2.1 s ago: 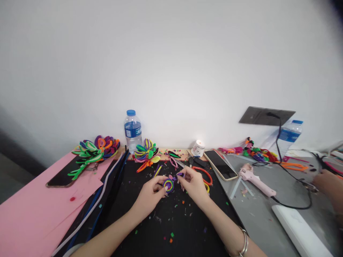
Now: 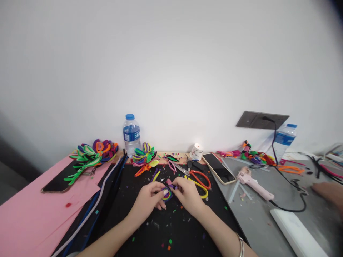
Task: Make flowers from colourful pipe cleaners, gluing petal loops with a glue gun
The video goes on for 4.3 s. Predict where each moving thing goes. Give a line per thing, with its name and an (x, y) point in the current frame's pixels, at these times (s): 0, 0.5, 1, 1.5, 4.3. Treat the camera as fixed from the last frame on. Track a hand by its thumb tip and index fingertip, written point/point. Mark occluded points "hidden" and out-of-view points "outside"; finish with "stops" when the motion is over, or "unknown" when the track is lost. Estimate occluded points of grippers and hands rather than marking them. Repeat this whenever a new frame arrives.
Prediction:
purple pipe-cleaner petal loop: (173, 186) (172, 187) (172, 187) (173, 186) (168, 178)
right hand: (172, 186)/(173, 190) (171, 187)/(169, 188) (172, 181)/(176, 190) (171, 182)/(176, 191) (250, 188)/(244, 177)

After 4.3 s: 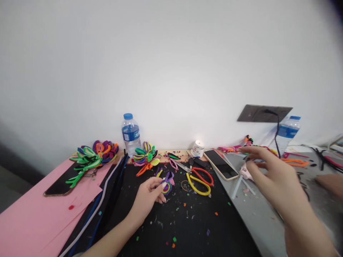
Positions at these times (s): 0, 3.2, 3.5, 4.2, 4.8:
small purple, yellow and green pipe-cleaner flower: (167, 186) (166, 183) (165, 181) (164, 180) (163, 179)
pink glue gun: (247, 172) (185, 188) (183, 190) (205, 170) (220, 157)
purple pipe-cleaner petal loop: (170, 176) (168, 174) (167, 173) (164, 170) (162, 169)
right hand: (255, 183)/(247, 172) (189, 192)/(194, 195) (190, 193)/(191, 194) unknown

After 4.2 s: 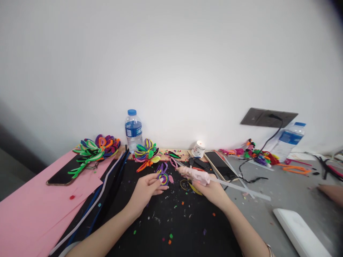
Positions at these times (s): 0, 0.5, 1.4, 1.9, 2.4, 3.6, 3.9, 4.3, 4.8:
small purple, yellow and green pipe-cleaner flower: (163, 177) (163, 176) (163, 177) (156, 171) (156, 170) (168, 183) (168, 184) (160, 175) (158, 172)
pink glue gun: (205, 170) (221, 158) (249, 176) (253, 184) (255, 187) stops
pink and black pipe-cleaner petal loop: (174, 163) (174, 163) (174, 163) (174, 163) (173, 162) (177, 162) (178, 164) (178, 167) (175, 171)
purple pipe-cleaner petal loop: (164, 168) (163, 167) (163, 167) (154, 163) hidden (172, 175) (166, 171) (160, 166) hidden
left hand: (164, 179)/(165, 176) (164, 178)/(165, 176) (163, 178)/(164, 176) (157, 173)/(156, 169) (156, 172)/(156, 168) (168, 184)/(169, 183) (170, 185)/(172, 182) (160, 175)/(152, 174) (157, 175)/(161, 174)

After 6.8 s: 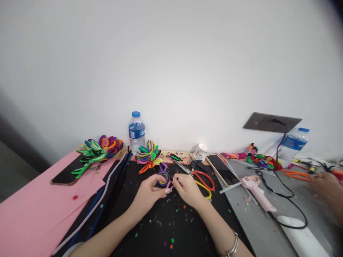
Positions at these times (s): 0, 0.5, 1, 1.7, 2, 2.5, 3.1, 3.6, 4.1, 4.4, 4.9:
small purple, yellow and green pipe-cleaner flower: (163, 178) (164, 178) (165, 180) (167, 181) (167, 181) (167, 183) (167, 183) (166, 187) stops
pink and black pipe-cleaner petal loop: (170, 183) (172, 183) (178, 175) (177, 175) (177, 175) (176, 177) (177, 176) (174, 180) (174, 180) (172, 182) (171, 183)
left hand: (172, 190)/(166, 183) (171, 191)/(166, 183) (167, 184)/(168, 186) (168, 184)/(160, 184) (169, 186)/(168, 178) stops
right hand: (173, 178)/(175, 188) (170, 181)/(172, 190) (177, 174)/(175, 180) (176, 175)/(176, 184) (175, 175)/(176, 183) (175, 175)/(178, 185) (173, 178)/(171, 185) (171, 181)/(174, 189) (172, 181)/(174, 187) stops

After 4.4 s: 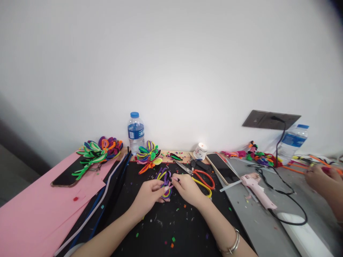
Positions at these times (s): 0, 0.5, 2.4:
small purple, yellow and green pipe-cleaner flower: (167, 188) (166, 187) (164, 179)
pink glue gun: (258, 191) (258, 191) (255, 181)
pink and black pipe-cleaner petal loop: (172, 181) (171, 182) (169, 171)
left hand: (170, 187)/(169, 188) (171, 186)/(168, 186) (165, 179)/(162, 176)
right hand: (172, 179)/(174, 187) (172, 179)/(173, 186) (250, 185)/(258, 183)

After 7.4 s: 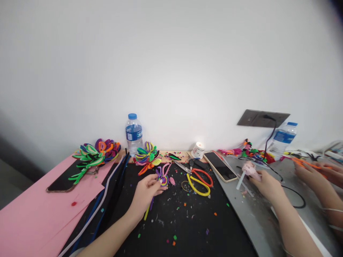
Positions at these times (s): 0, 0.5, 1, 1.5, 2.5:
small purple, yellow and green pipe-cleaner flower: (163, 178) (156, 170) (145, 165) (146, 165) (167, 179)
pink glue gun: hidden (248, 170) (253, 180) stops
pink and black pipe-cleaner petal loop: (166, 169) (155, 161) (145, 158) (146, 158) (167, 170)
green and black pipe-cleaner petal loop: (174, 157) (174, 157) (173, 156) (174, 154) (175, 172)
left hand: (163, 180)/(160, 176) (156, 172)/(154, 173) (148, 167)/(147, 167) (149, 167)/(148, 168) (167, 180)/(169, 175)

